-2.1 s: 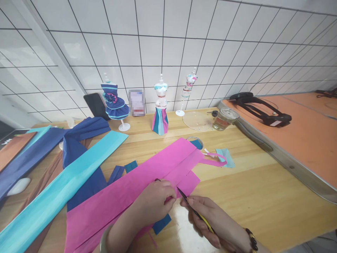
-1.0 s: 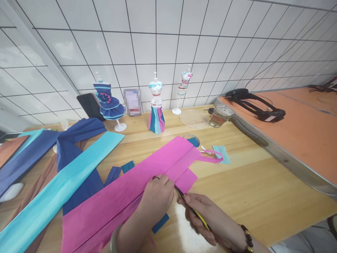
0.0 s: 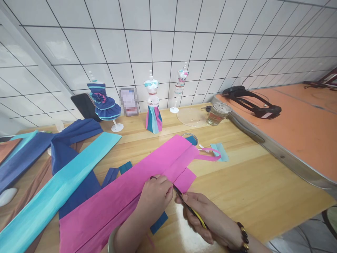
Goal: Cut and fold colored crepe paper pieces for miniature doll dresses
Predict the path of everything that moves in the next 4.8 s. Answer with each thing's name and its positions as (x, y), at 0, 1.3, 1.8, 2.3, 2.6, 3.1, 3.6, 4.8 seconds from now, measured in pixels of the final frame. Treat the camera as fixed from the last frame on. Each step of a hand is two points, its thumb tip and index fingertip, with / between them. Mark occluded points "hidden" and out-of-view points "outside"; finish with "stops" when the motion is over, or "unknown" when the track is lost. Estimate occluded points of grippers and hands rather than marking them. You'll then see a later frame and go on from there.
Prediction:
yellow and black thread snips: (190, 207) (199, 207) (193, 227) (173, 224) (179, 217) (183, 224) (182, 191) (182, 169)
small pink crepe paper rectangle: (185, 179) (185, 179) (178, 194) (173, 197) (167, 184) (161, 178) (156, 177) (154, 169)
left hand: (168, 187)/(168, 194) (175, 195)/(179, 187) (170, 174)/(176, 175) (177, 194)/(174, 178) (171, 180)/(169, 170) (165, 174)/(163, 168) (160, 176)/(165, 174) (151, 170)/(155, 176)
right hand: (183, 191)/(176, 201) (194, 192)/(186, 204) (187, 214)/(180, 225) (177, 236)/(184, 245) (180, 232)/(170, 214) (182, 235)/(176, 224) (186, 196)/(180, 188) (178, 174)/(175, 172)

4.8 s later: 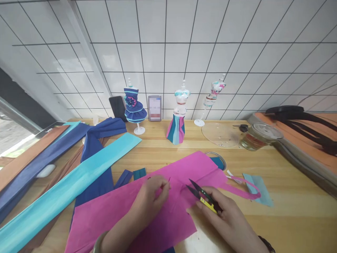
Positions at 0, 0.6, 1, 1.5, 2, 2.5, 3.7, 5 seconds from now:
yellow and black thread snips: (204, 197) (204, 202) (207, 210) (206, 204) (208, 200) (209, 201) (210, 198) (215, 192)
small pink crepe paper rectangle: (172, 190) (179, 193) (179, 194) (175, 194) (177, 198) (174, 199) (178, 208) (184, 205)
left hand: (166, 186)/(170, 195) (180, 200)/(179, 196) (184, 213)/(185, 206) (168, 185)/(169, 184) (170, 192)/(173, 196) (174, 186)/(170, 182) (181, 194)/(177, 190) (188, 209)/(185, 189)
right hand: (198, 203)/(193, 198) (190, 208)/(191, 207) (192, 214)/(196, 216) (194, 210)/(204, 216) (195, 205)/(204, 209) (194, 209)/(207, 212) (195, 211)/(209, 215) (197, 197)/(211, 205)

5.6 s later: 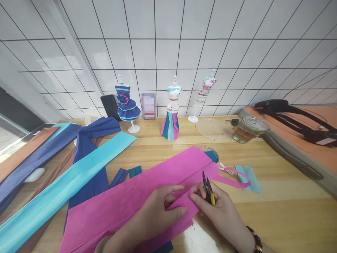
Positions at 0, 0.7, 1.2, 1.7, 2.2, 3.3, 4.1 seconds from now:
yellow and black thread snips: (209, 189) (196, 204) (199, 205) (203, 209) (204, 207) (201, 205) (200, 205)
small pink crepe paper rectangle: (183, 204) (165, 192) (167, 192) (171, 195) (173, 196) (176, 199) (175, 199)
left hand: (184, 211)/(186, 191) (170, 181)/(170, 189) (172, 184)/(172, 190) (179, 190)/(177, 196) (179, 191)/(179, 202) (181, 196)/(183, 205) (182, 197)/(180, 207)
right hand: (191, 194)/(205, 200) (193, 190)/(198, 222) (192, 192)/(194, 220) (191, 192)/(195, 220) (192, 191)/(199, 216) (191, 190)/(199, 219) (189, 192)/(199, 220)

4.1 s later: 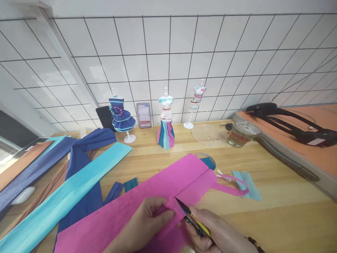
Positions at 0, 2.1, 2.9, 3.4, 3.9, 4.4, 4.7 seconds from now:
yellow and black thread snips: (194, 221) (216, 191) (288, 205) (300, 215) (306, 221) stops
long pink crepe paper sheet: (134, 210) (134, 210) (157, 201) (145, 219) stops
small pink crepe paper rectangle: (172, 214) hidden hidden hidden (197, 218) (205, 198) (206, 199)
right hand: (186, 205)/(197, 237) (207, 177)/(208, 195) (286, 206)/(282, 200) (297, 228)/(288, 211) (227, 231)/(210, 202) (219, 193)/(217, 199) (219, 193)/(214, 200)

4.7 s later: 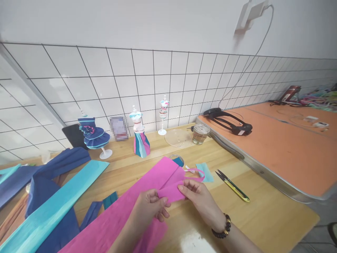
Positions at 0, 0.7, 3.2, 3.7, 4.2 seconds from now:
long pink crepe paper sheet: (127, 212) (129, 215) hidden (10, 252) (10, 252)
small pink crepe paper rectangle: (172, 191) (199, 208) (201, 202) (177, 216) (165, 210)
left hand: (170, 195)/(166, 200) (135, 189)/(131, 179) unknown
right hand: (178, 184)/(178, 190) (209, 201)/(205, 198) (210, 200)/(207, 195) (185, 210)/(180, 199) (207, 171)/(202, 169)

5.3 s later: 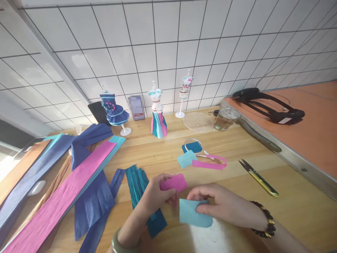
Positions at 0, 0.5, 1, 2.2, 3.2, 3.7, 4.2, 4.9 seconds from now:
small pink crepe paper rectangle: (174, 184) (176, 186) (184, 167) (183, 172) (179, 177) (179, 177) (179, 177) (175, 177)
light blue crepe paper rectangle: (194, 213) (190, 192) stops
tiny pink paper scrap: (176, 199) (176, 199) (174, 192) hidden hidden hidden (141, 153) (141, 153)
left hand: (179, 191)/(175, 180) (177, 191)/(174, 172) (173, 196)/(180, 185) (147, 166)/(148, 158) (137, 162)/(135, 154) (127, 159)/(126, 157) (129, 160)/(126, 155) (170, 181)/(167, 166)
right hand: (197, 206)/(188, 201) (183, 179)/(180, 172) (191, 166)/(189, 161) (189, 170)/(186, 166) (187, 174)/(183, 171) (187, 175)/(183, 172) (186, 175)/(182, 171) (184, 176)/(181, 167)

